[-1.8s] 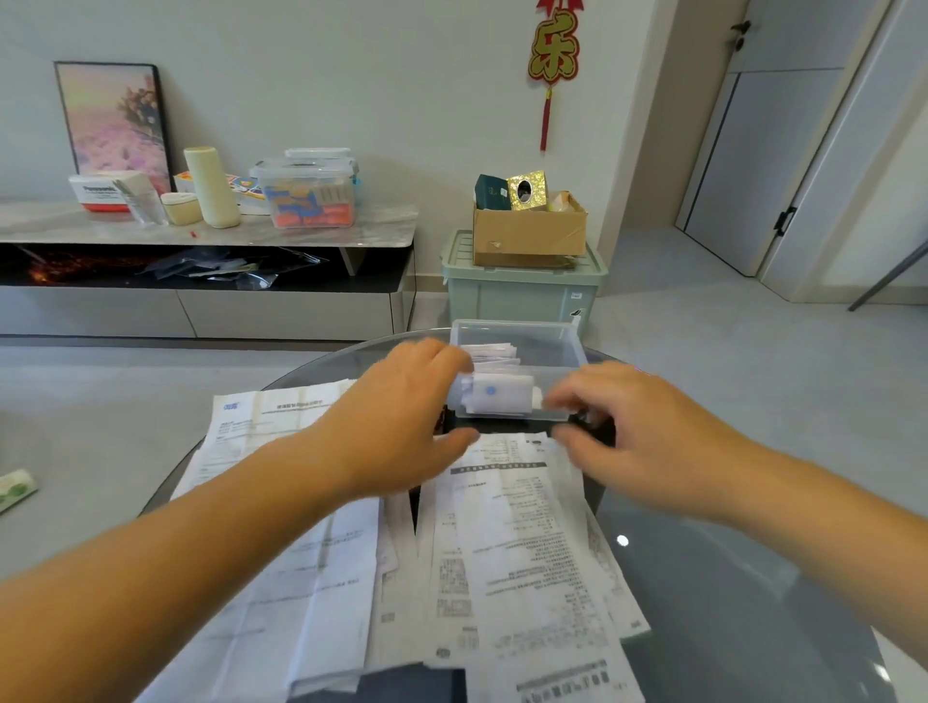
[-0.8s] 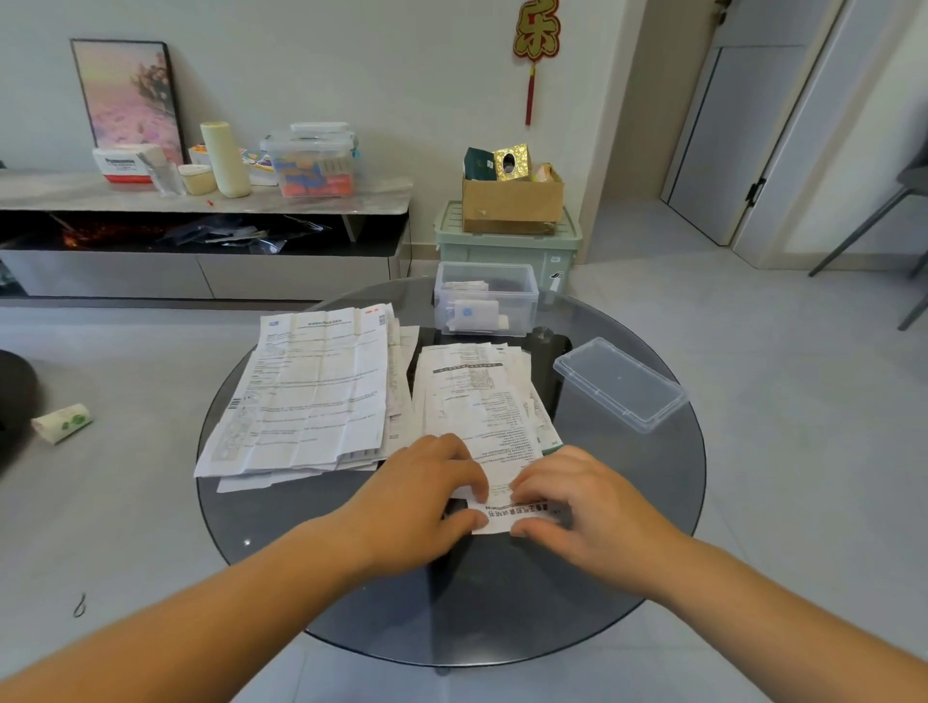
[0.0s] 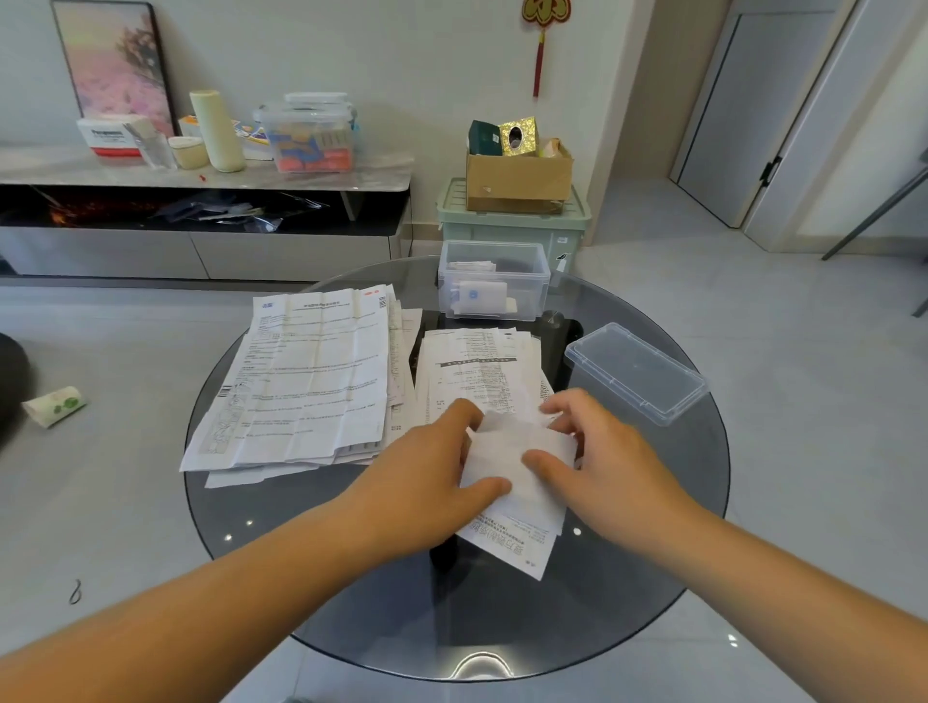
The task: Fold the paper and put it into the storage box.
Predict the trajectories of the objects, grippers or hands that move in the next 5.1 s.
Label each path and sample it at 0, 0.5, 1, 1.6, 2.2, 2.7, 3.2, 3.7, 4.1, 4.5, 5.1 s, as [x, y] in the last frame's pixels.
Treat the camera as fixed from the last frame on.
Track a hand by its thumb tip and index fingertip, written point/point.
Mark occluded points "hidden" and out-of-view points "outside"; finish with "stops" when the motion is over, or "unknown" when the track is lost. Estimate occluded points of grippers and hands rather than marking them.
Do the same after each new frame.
small white printed leaflet: [516, 470] [514, 474] [529, 479] [521, 496] [544, 500] [540, 500] [544, 499] [542, 508] [546, 506] [548, 489] [549, 492]
left hand: [515, 477]/[493, 428] [509, 477]/[500, 417] [503, 462]/[512, 439] [512, 519]/[515, 480] [546, 502]/[532, 455] [537, 524]/[530, 463] [542, 487]/[530, 461] [549, 530]/[542, 508] [540, 509]/[519, 519] [546, 495]/[522, 481] [550, 516]/[527, 462]
right hand: [523, 451]/[533, 419] [520, 503]/[509, 451] [516, 514]/[518, 443] [554, 537]/[540, 528] [545, 510]/[568, 461] [563, 522]/[564, 468] [552, 505]/[564, 469] [532, 540]/[532, 496] [560, 504]/[556, 505] [537, 504]/[554, 460] [546, 512]/[558, 474]

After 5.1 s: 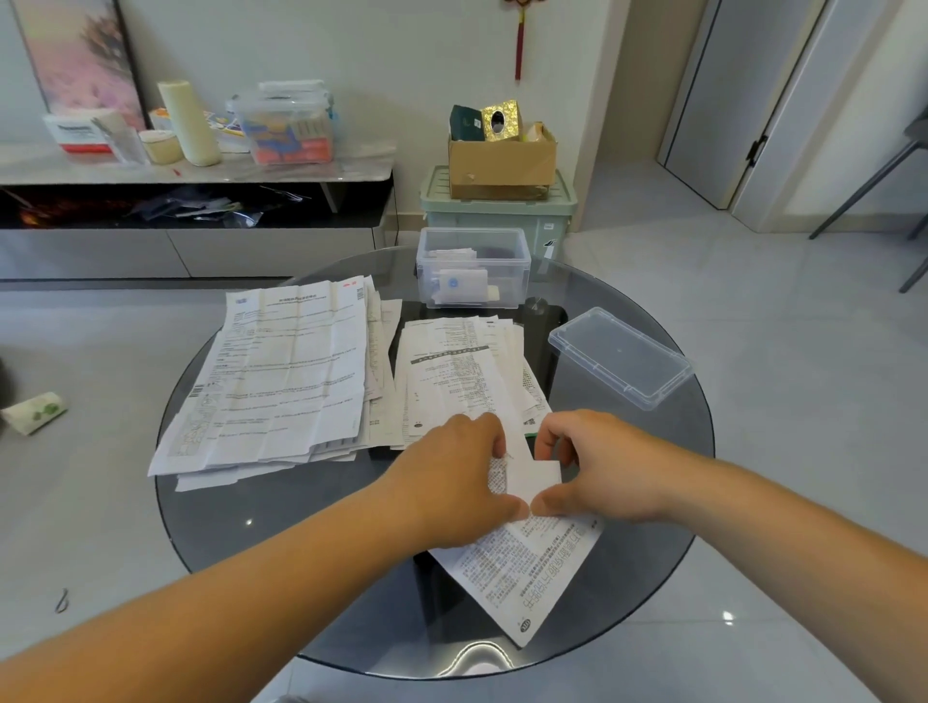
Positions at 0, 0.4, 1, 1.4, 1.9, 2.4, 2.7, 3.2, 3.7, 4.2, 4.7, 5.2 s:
small white printed leaflet: [532, 481] [559, 454] [470, 214] [463, 237] [465, 252] [463, 253] hidden hidden hidden hidden hidden hidden
leaflet with dense text and oval logo: [515, 554] [515, 554] hidden hidden hidden hidden hidden [494, 524] [501, 563] [499, 567] [484, 532] [461, 505]
left hand: [532, 506]/[508, 452] [524, 499]/[510, 456] [470, 288]/[453, 250] [471, 290]/[458, 259] [470, 289]/[464, 256] [467, 292]/[464, 242] [464, 271]/[462, 228] [500, 571]/[516, 516] [501, 600]/[505, 535] [502, 696]/[501, 574] [449, 546]/[455, 540] [461, 513]/[428, 463]
right hand: [528, 503]/[540, 464] [545, 474]/[552, 451] [475, 216]/[479, 209] [468, 230]/[467, 228] [469, 238]/[460, 247] [474, 238]/[459, 244] [483, 237]/[475, 244] [511, 592]/[480, 517] [522, 701]/[486, 550] [507, 645]/[498, 582] [529, 547]/[522, 547] [486, 494]/[505, 426]

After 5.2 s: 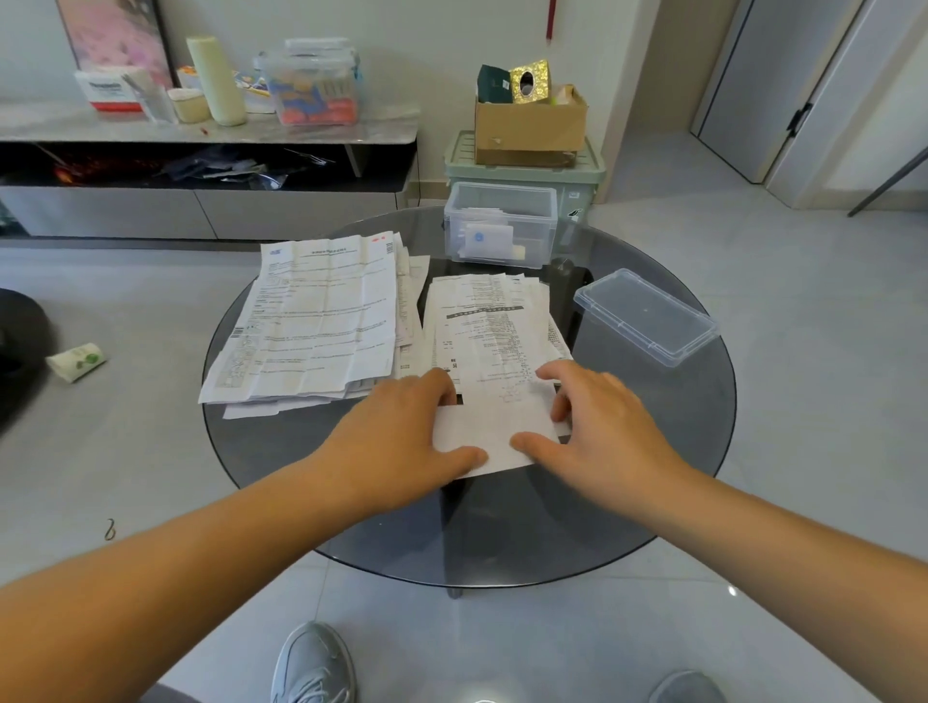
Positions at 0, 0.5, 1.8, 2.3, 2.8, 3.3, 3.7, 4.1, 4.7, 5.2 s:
leaflet with dense text and oval logo: [490, 438] [484, 447] [524, 444] [521, 450] [524, 477] [523, 473] [506, 463] [506, 468] [509, 468] [496, 205]
left hand: [488, 447]/[458, 403] [488, 446]/[454, 423] [524, 459]/[481, 432] [525, 466]/[508, 424] [556, 532]/[531, 459] [515, 486]/[502, 493] [496, 464]/[470, 466] [512, 492]/[496, 450] [513, 469]/[503, 440] [504, 209]/[494, 204]
right hand: [512, 433]/[532, 373] [500, 477]/[483, 449] [524, 460]/[541, 390] [527, 434]/[533, 400] [550, 451]/[531, 460] [529, 535]/[535, 495] [509, 470]/[538, 449] [507, 486]/[521, 444] [504, 482]/[508, 445] [500, 206]/[503, 207]

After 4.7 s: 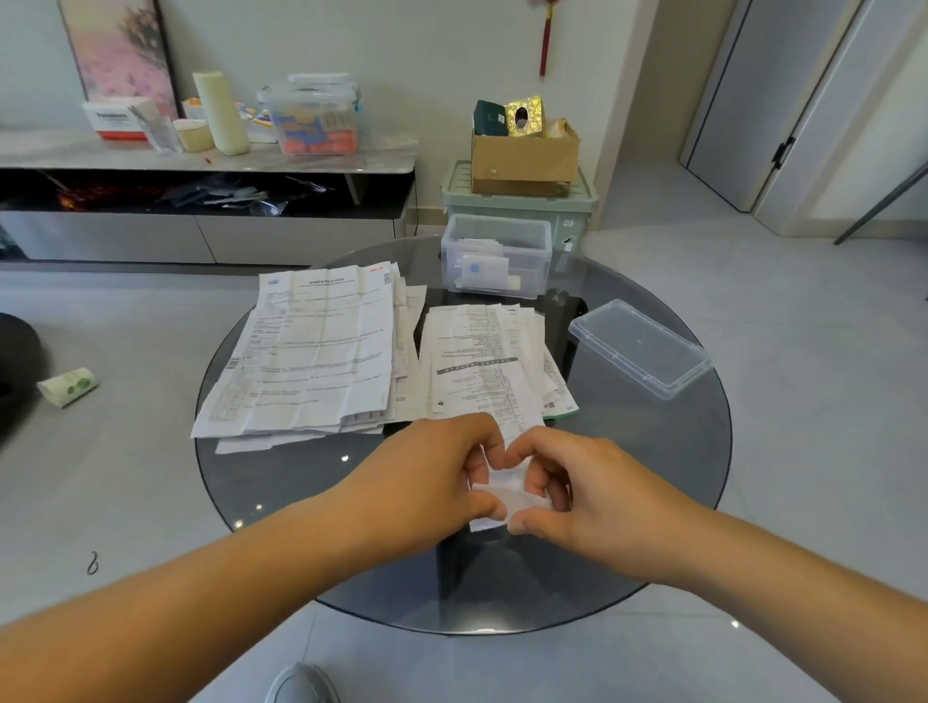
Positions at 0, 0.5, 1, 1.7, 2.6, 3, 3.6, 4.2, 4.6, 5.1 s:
leaflet with dense text and oval logo: [505, 506] [491, 240] [487, 227] [485, 233] [480, 239] hidden hidden hidden hidden hidden
long leaflet with dark title band: [486, 403] [486, 403] [486, 403] [486, 403] [486, 403] [486, 403] [510, 471] [506, 486] [502, 467] [497, 473]
left hand: [509, 507]/[498, 477] [499, 244]/[490, 238] [498, 277]/[479, 236] [493, 282]/[479, 241] [489, 283]/[479, 239] [484, 284]/[484, 206] [516, 576]/[523, 473] [507, 550]/[493, 544] [476, 429]/[462, 438] [500, 489]/[486, 425]
right hand: [499, 521]/[504, 482] [495, 241]/[499, 241] [493, 222]/[500, 225] [488, 228]/[491, 236] [494, 223]/[484, 242] [502, 242]/[500, 239] [538, 579]/[499, 469] [533, 594]/[515, 517] [509, 464]/[531, 382] [513, 471]/[509, 447]

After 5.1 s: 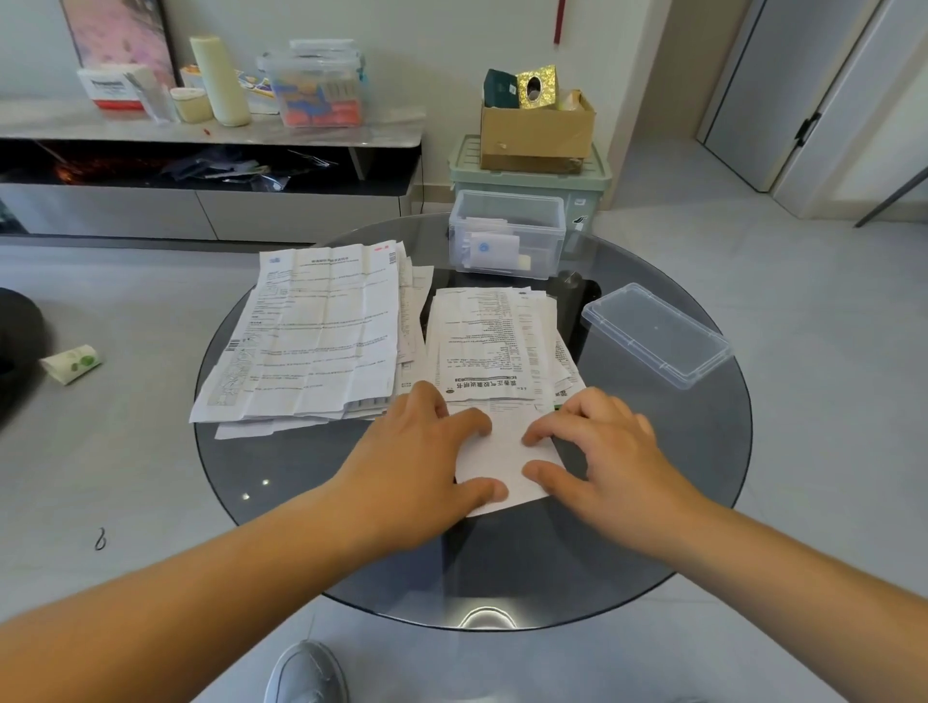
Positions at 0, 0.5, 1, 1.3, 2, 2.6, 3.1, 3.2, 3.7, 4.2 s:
long leaflet with dark title band: [505, 461] [504, 477] [515, 482] [511, 483] [529, 473] [531, 476] [530, 476] [529, 481] [536, 481] [523, 481]
left hand: [510, 482]/[496, 414] [519, 516]/[488, 430] [502, 484]/[494, 445] [528, 541]/[515, 474] [516, 465]/[505, 467] [507, 486]/[513, 439] [518, 492]/[511, 448] [519, 498]/[507, 453] [526, 506]/[518, 439] [510, 534]/[530, 492]
right hand: [523, 463]/[519, 437] [523, 537]/[506, 497] [511, 577]/[508, 495] [530, 527]/[515, 498] [535, 486]/[537, 469] [537, 496]/[535, 433] [528, 507]/[541, 453] [525, 513]/[541, 461] [539, 472]/[550, 447] [520, 533]/[519, 490]

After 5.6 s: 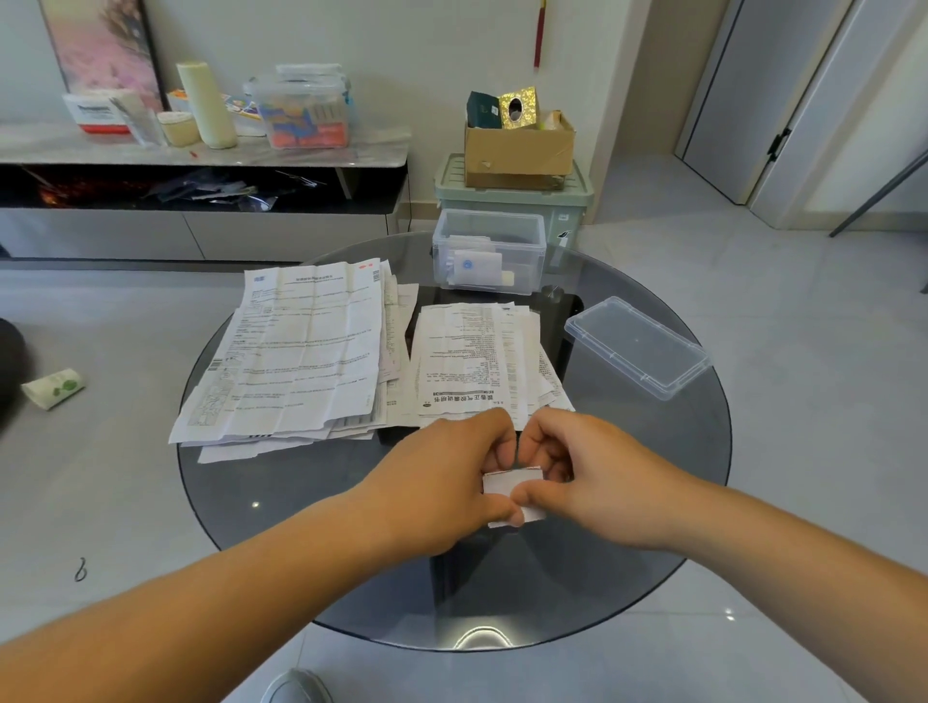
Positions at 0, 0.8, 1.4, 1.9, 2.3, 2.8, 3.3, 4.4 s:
long leaflet with dark title band: [512, 494] [485, 210] [478, 227] [477, 225] [481, 221] [478, 233] [478, 238] hidden
leaflet with bold black title: [458, 359] [458, 359] [458, 359] [458, 359] [458, 359] [458, 359] [458, 359] [465, 389]
left hand: [528, 514]/[503, 465] [491, 272]/[474, 229] [486, 286]/[473, 247] [486, 287]/[474, 249] [479, 294]/[473, 249] [480, 290]/[477, 241] [480, 290]/[486, 222] [484, 463]/[500, 422]
right hand: [512, 497]/[521, 471] [491, 204]/[496, 206] [482, 217]/[489, 217] [487, 220]/[493, 222] [493, 215]/[496, 216] [484, 228]/[481, 232] [494, 224]/[476, 234] [512, 469]/[500, 445]

